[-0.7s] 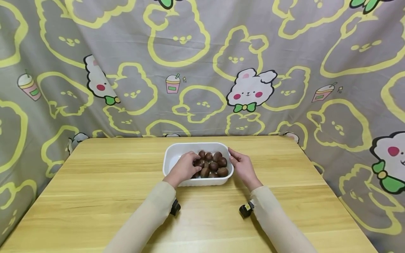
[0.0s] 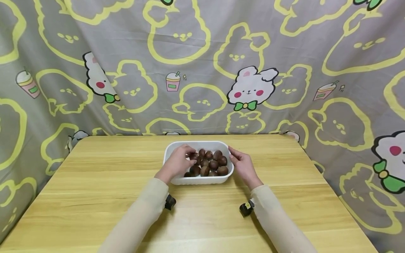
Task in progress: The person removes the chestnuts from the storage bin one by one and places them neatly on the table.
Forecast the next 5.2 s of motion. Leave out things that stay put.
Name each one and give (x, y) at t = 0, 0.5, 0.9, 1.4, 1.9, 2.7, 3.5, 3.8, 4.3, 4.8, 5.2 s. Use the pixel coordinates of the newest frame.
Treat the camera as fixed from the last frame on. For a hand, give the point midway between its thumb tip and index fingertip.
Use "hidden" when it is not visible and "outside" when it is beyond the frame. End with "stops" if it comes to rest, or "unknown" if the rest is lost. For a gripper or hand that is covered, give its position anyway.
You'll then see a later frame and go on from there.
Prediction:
brown chestnut: (193, 156) (163, 146) (152, 150) (148, 157) (149, 158) hidden (149, 160) stops
brown chestnut: (188, 175) (188, 175) (188, 175) (188, 175) (188, 175) (188, 175) (189, 173) (190, 172) (190, 172) (190, 171) (190, 165)
left hand: (196, 158) (164, 146) (151, 150) (147, 158) (148, 158) (175, 152) (192, 176) (190, 177) (190, 176) (192, 175) (189, 167)

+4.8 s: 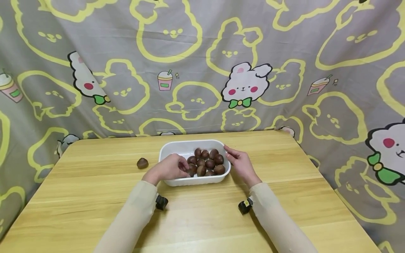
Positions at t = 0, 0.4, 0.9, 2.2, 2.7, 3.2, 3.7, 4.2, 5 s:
brown chestnut: (186, 172) (185, 165) (167, 157) (128, 166) stops
left hand: (188, 176) (185, 167) (167, 159) (126, 167) (126, 170) (125, 167) (133, 151) (174, 156) (195, 168)

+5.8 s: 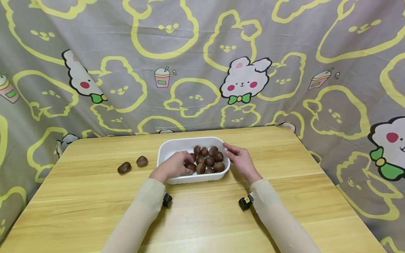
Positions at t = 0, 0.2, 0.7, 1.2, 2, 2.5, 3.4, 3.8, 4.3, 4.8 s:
brown chestnut: (191, 167) (191, 167) (183, 160) (173, 154) (135, 150) (114, 153) (110, 167) stops
left hand: (193, 170) (193, 169) (185, 162) (175, 156) (136, 150) (114, 154) (109, 167) (109, 168) (107, 158) (141, 147)

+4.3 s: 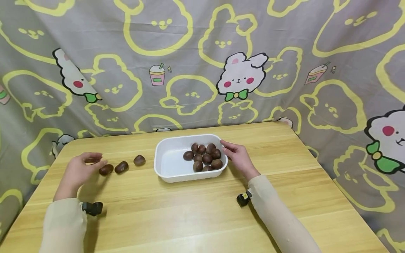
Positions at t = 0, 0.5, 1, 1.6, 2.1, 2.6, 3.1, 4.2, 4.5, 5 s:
brown chestnut: (198, 167) (198, 167) (198, 167) (198, 167) (197, 166) (197, 167) (194, 165) (152, 151) (132, 154) (102, 161)
left hand: (103, 158) (137, 146) (176, 153) (199, 164) (200, 167) (199, 168) (198, 165) (152, 150) (132, 153) (100, 159)

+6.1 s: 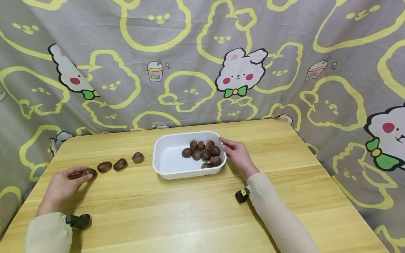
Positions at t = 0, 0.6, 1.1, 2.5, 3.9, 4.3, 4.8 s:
brown chestnut: (206, 165) (206, 165) (206, 165) (206, 165) (202, 161) (191, 156) (162, 154)
left hand: (88, 173) (83, 171) (115, 148) (208, 166) (204, 163) (193, 158) (163, 154)

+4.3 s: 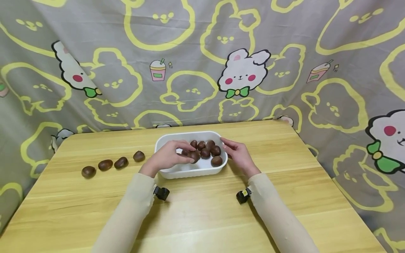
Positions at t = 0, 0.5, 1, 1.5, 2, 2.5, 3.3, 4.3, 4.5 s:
brown chestnut: (194, 156) (165, 153) (132, 159) (97, 170) (77, 183) (78, 188) stops
left hand: (195, 157) (165, 153) (132, 158) (93, 169) (74, 182) (73, 185) (71, 179) (169, 140) (191, 147)

